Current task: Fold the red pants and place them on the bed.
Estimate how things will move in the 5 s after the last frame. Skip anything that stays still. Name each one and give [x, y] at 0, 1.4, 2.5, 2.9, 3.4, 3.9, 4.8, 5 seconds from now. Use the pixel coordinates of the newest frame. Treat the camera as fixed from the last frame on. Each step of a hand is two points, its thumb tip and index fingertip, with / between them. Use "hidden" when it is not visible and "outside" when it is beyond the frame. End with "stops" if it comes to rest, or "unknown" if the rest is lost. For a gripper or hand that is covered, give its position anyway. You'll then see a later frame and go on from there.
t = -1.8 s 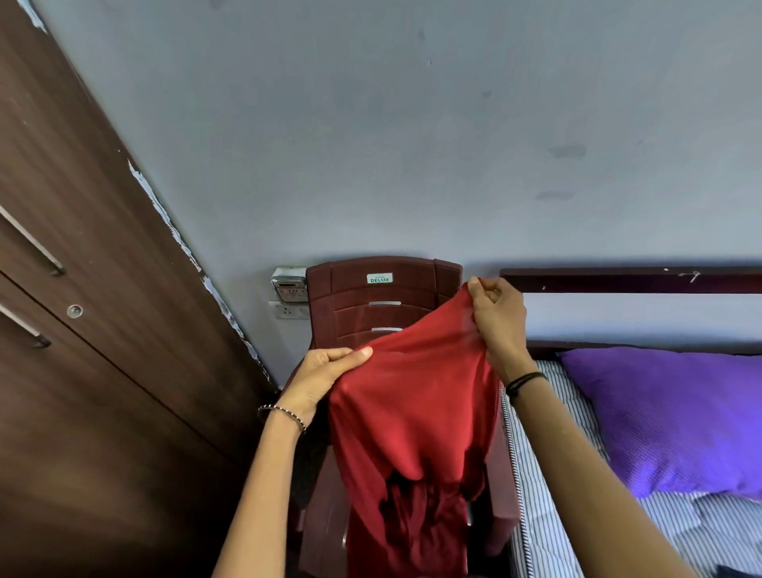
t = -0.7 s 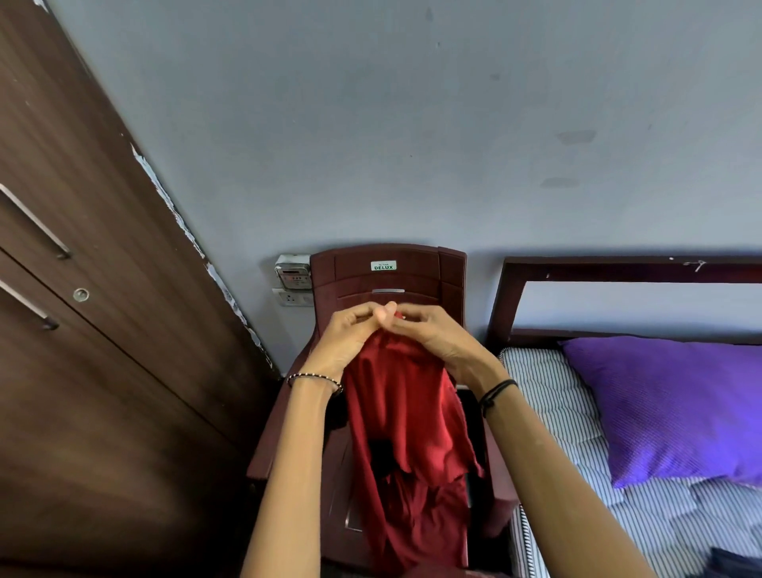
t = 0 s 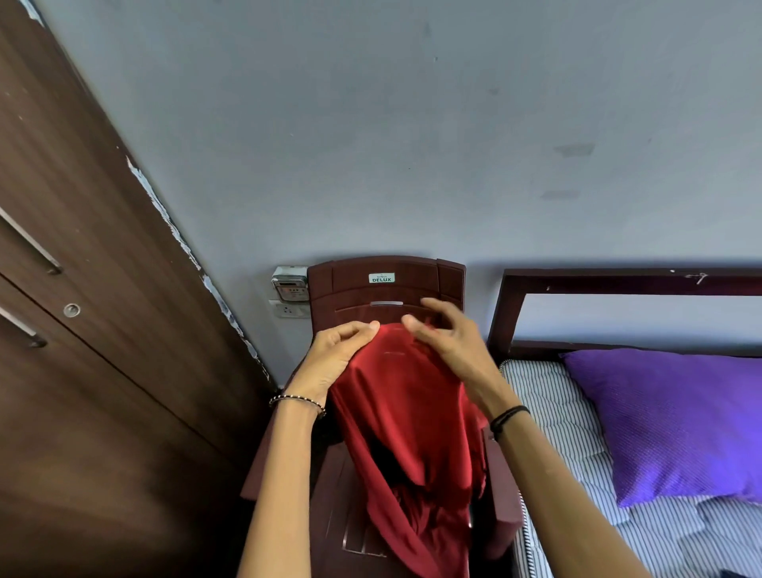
red pants: [414, 435] [400, 407] [397, 415] [404, 413] [400, 415] [399, 415] [390, 449] [394, 443]
left hand: [384, 325]/[390, 335] [400, 322]/[393, 334] [387, 312]/[387, 317] [353, 361]/[352, 352] [327, 347]/[328, 344] [367, 362]/[372, 360] [370, 358]/[370, 364] [350, 361]/[347, 365]
right hand: [402, 325]/[410, 312] [378, 352]/[377, 343] [375, 344]/[371, 320] [432, 314]/[431, 314] [413, 337]/[425, 314] [443, 315]/[436, 320] [369, 379]/[373, 373] [396, 346]/[404, 360]

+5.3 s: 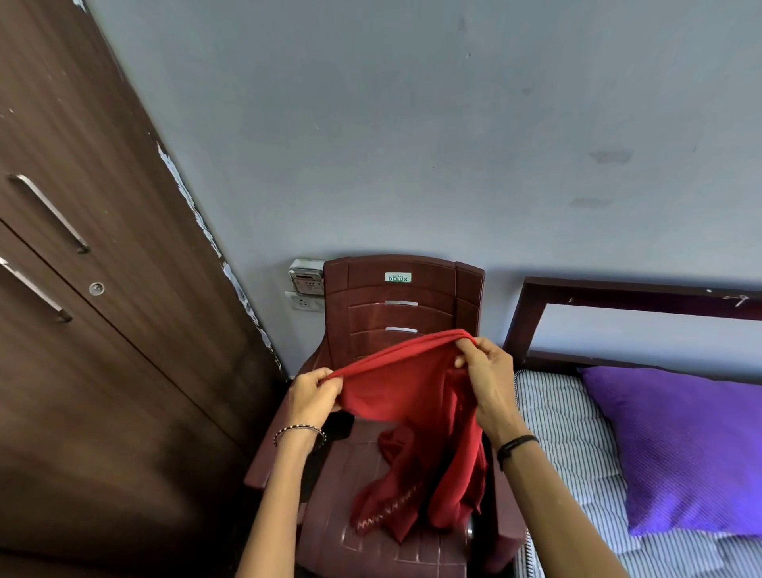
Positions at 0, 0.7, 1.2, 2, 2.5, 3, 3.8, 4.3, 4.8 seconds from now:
red pants: [426, 411] [409, 445] [410, 442] [433, 438] [435, 451] [430, 466] [439, 471] [430, 469] [435, 448]
left hand: [337, 386]/[346, 390] [392, 354]/[384, 347] [386, 338]/[387, 360] [427, 370]/[424, 378] [394, 364]/[416, 380] [392, 372]/[417, 396] [424, 383]/[449, 403] [434, 402]/[440, 366] [438, 387]/[434, 385]
right hand: [456, 342]/[454, 353] [424, 374]/[441, 346] [423, 352]/[430, 352] [431, 337]/[430, 351] [423, 346]/[423, 360] [401, 392]/[394, 378] [438, 377]/[435, 364] [438, 392]/[434, 372] [465, 354]/[461, 342]

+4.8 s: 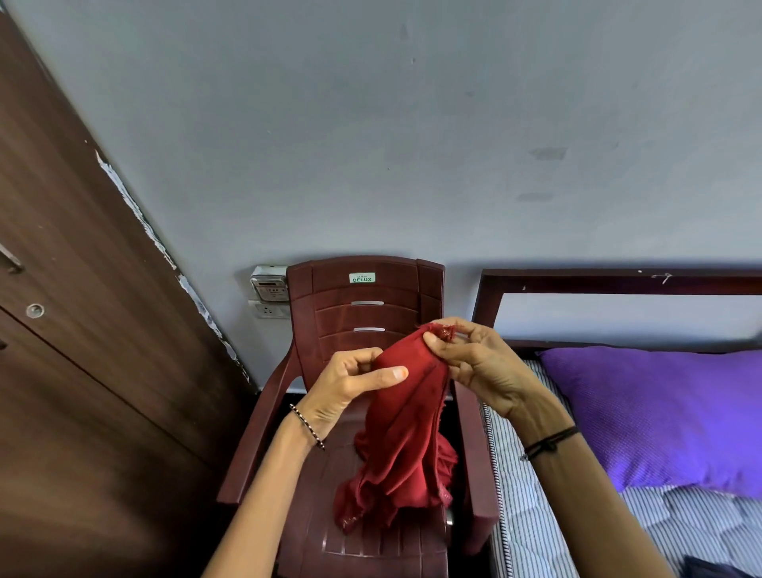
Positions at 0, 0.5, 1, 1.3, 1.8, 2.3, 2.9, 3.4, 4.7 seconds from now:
red pants: [405, 435] [406, 402] [400, 347] [393, 344] [388, 342] [381, 354] [369, 388] [380, 368] [363, 360]
left hand: [403, 377]/[400, 376] [385, 335]/[390, 334] [360, 324]/[356, 300] [364, 310]/[355, 292] [325, 314]/[322, 328] [310, 312]/[308, 315] [361, 270]/[365, 268] [364, 280]/[364, 285] [312, 286]/[289, 291]
right hand: [427, 343]/[422, 332] [425, 253]/[422, 250] [435, 203]/[432, 198] [436, 188]/[433, 185] [455, 171]/[452, 169] [478, 181]/[480, 179] [357, 273]/[345, 264] [398, 228]/[402, 249] [449, 211]/[446, 225]

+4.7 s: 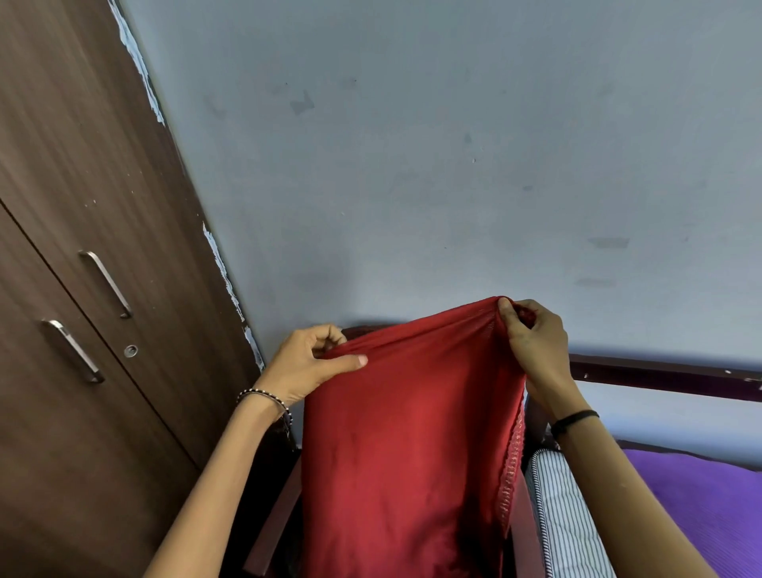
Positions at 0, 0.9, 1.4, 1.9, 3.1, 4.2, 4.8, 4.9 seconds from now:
red pants: [411, 441] [417, 475] [432, 459] [440, 484] [414, 472] [416, 526] [422, 536] [415, 551]
left hand: [369, 361]/[347, 363] [419, 341]/[421, 351] [392, 382]/[381, 394] [373, 478]/[321, 485] [279, 438]/[268, 398] [346, 379]/[350, 367] [379, 413]/[407, 377] [387, 421]/[436, 390]
right hand: [505, 298]/[501, 310] [405, 364]/[395, 367] [512, 305]/[511, 315] [555, 293]/[544, 303] [523, 315]/[515, 327] [426, 379]/[433, 407] [377, 427]/[382, 448] [370, 438]/[375, 447]

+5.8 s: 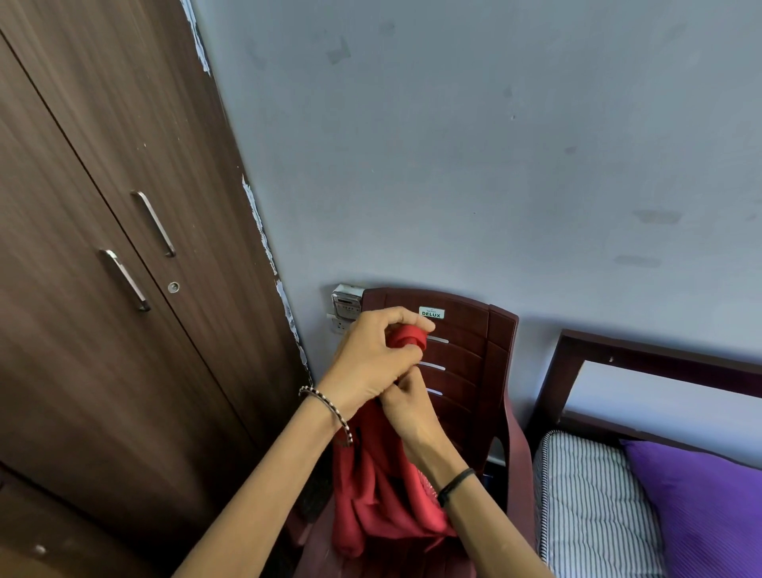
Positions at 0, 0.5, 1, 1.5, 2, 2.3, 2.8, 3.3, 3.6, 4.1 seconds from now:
red pants: [381, 483] [396, 501] [403, 439] [401, 440] [405, 442] [409, 444] [405, 455] [420, 476] [420, 493] [428, 490]
left hand: [417, 356]/[441, 329] [466, 336]/[470, 323] [274, 281]/[272, 286] [206, 342]/[204, 350] [211, 355]/[235, 359] [247, 375]/[256, 372] [281, 379]/[284, 392] [402, 399]/[401, 392] [402, 412]/[406, 406] [420, 437]/[419, 401]
right hand: [371, 379]/[366, 368] [384, 364]/[380, 365] [457, 335]/[445, 340] [549, 344]/[538, 340] [558, 347]/[548, 342] [559, 346]/[550, 342] [471, 331]/[478, 334] [399, 352]/[406, 353] [399, 379]/[392, 381] [426, 400]/[409, 389]

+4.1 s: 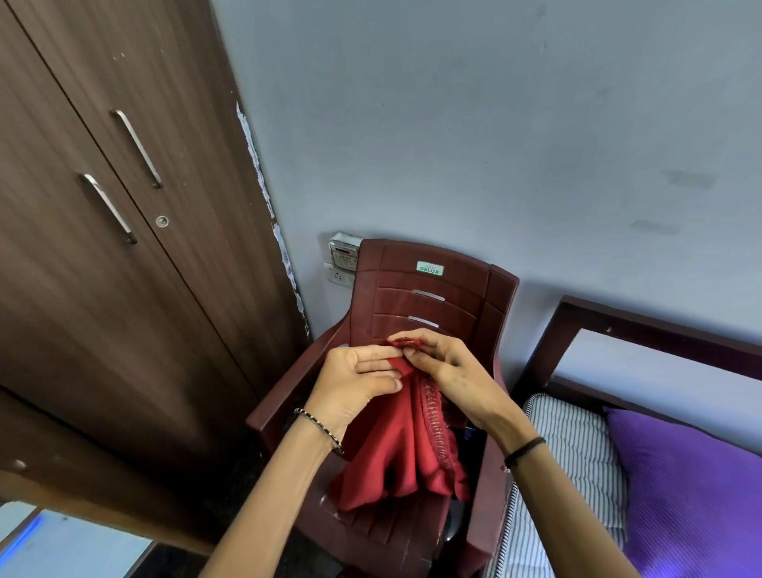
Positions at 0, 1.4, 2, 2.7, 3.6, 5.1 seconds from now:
red pants: [402, 441] [402, 437] [401, 423] [435, 389] [420, 380] [368, 283]
left hand: [399, 390]/[402, 355] [409, 330]/[406, 334] [402, 292]/[398, 305] [348, 370]/[350, 394] [259, 330]/[240, 333] [125, 148]/[117, 119]
right hand: [410, 354]/[393, 343] [412, 337]/[398, 336] [422, 289]/[408, 284] [538, 207]/[524, 204] [564, 264]/[553, 260] [585, 123]/[551, 121]

